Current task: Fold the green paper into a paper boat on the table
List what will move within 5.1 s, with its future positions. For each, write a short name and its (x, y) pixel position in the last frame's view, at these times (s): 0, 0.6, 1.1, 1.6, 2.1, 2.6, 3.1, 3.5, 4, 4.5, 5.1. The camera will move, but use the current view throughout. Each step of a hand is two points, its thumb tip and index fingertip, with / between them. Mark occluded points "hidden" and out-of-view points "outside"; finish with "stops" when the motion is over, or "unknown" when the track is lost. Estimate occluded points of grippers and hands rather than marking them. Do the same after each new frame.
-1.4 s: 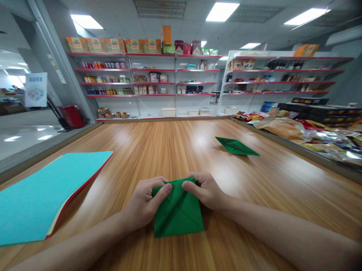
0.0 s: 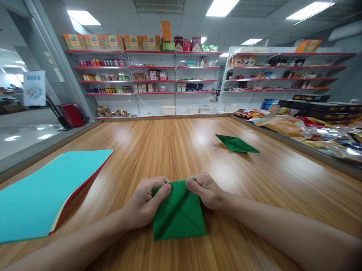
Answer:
right hand: (186, 183)/(200, 194) (188, 178)/(198, 191) (187, 176)/(200, 189) (194, 169)/(186, 181) (190, 179)/(201, 192) (188, 185)/(194, 194) (184, 183)/(196, 196) (188, 171)/(199, 192) (184, 172)/(196, 190) (183, 182)/(195, 194) (183, 189)/(195, 201)

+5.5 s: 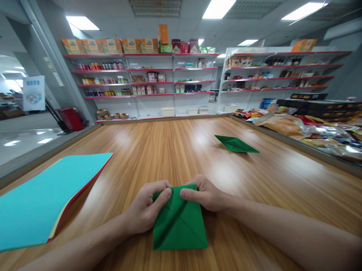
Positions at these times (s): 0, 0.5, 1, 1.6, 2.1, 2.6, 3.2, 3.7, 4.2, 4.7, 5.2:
green folded paper square: (179, 217) (178, 218) (172, 189) (176, 176) (174, 173) (169, 171) (170, 172) (170, 170) (172, 173) stops
left hand: (174, 190)/(171, 205) (174, 189)/(168, 206) (160, 171)/(159, 185) (168, 179)/(169, 191) (167, 177)/(173, 187) (167, 180)/(171, 189) (167, 183)/(172, 190) (167, 181)/(171, 186) (169, 182)/(172, 191) (169, 184)/(172, 194) (168, 184)/(171, 191)
right hand: (182, 193)/(195, 205) (180, 192)/(187, 206) (196, 160)/(182, 180) (181, 171)/(184, 185) (175, 186)/(180, 198) (180, 190)/(185, 202) (179, 183)/(186, 203) (179, 185)/(187, 196) (186, 182)/(188, 204) (182, 194)/(189, 207) (182, 187)/(187, 205)

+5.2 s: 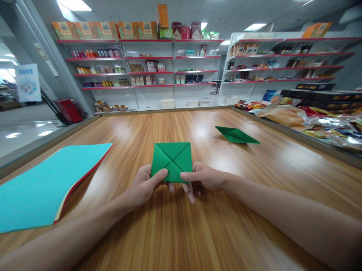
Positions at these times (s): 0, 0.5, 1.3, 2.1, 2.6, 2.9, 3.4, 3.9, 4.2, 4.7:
right hand: (182, 174)/(186, 192) (181, 178)/(189, 190) (178, 171)/(186, 198) (190, 156)/(195, 201) (185, 187)/(193, 202) (187, 166)/(188, 198) (191, 200)/(178, 200) (185, 196)/(182, 199) (180, 178)/(176, 196) (195, 197)/(182, 195)

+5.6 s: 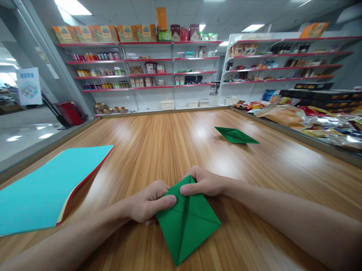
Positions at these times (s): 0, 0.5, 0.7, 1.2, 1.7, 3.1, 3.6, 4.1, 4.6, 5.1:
green folded paper square: (186, 216) (189, 221) (189, 220) (189, 219) (179, 183) (174, 165) (185, 215) (181, 188) (177, 189) (176, 191)
left hand: (177, 198)/(158, 219) (181, 201)/(157, 237) (181, 200)/(157, 231) (180, 200)/(161, 229) (167, 176)/(163, 200) (162, 165)/(157, 185) (177, 197)/(161, 218) (172, 173)/(171, 168) (174, 173)/(171, 176) (175, 173)/(173, 176)
right hand: (184, 192)/(191, 198) (182, 185)/(196, 192) (182, 176)/(198, 187) (182, 181)/(199, 192) unknown

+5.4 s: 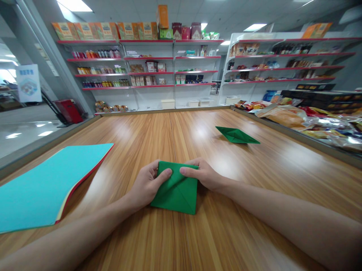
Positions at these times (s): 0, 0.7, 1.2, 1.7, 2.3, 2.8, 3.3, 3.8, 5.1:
green folded paper square: (175, 186) (176, 190) (179, 190) (179, 189) (179, 183) (181, 176) (172, 183) (174, 192) (175, 189)
left hand: (172, 171)/(171, 173) (174, 173)/(172, 174) (180, 185)/(185, 180) (181, 186)/(186, 179) (178, 186)/(184, 180) (175, 186)/(181, 182) (173, 178)/(179, 173) (178, 185)/(182, 180) (179, 185)/(181, 182)
right hand: (180, 172)/(188, 181) (182, 179)/(192, 185) (182, 181)/(190, 185) (182, 179)/(189, 183) (183, 172)/(190, 177) (185, 167)/(188, 172) (176, 171)/(182, 177) (178, 185)/(175, 187) (180, 174)/(187, 186)

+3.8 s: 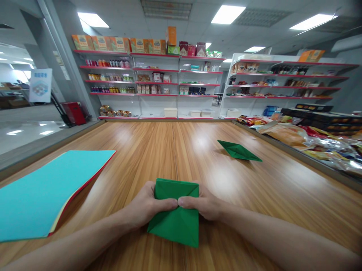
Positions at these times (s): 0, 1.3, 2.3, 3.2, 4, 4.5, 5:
green folded paper square: (175, 209) (176, 206) (175, 207) (180, 195) (183, 191) (187, 179) (184, 180)
left hand: (180, 203)/(183, 196) (180, 203)/(183, 198) (177, 202)/(185, 194) (179, 195)/(181, 208) (173, 197)/(168, 217) unknown
right hand: (179, 202)/(176, 204) (181, 190)/(188, 203) (186, 181)/(198, 198) (187, 176)/(183, 189) (190, 172)/(187, 184) (193, 164)/(187, 168) (192, 166)/(185, 172)

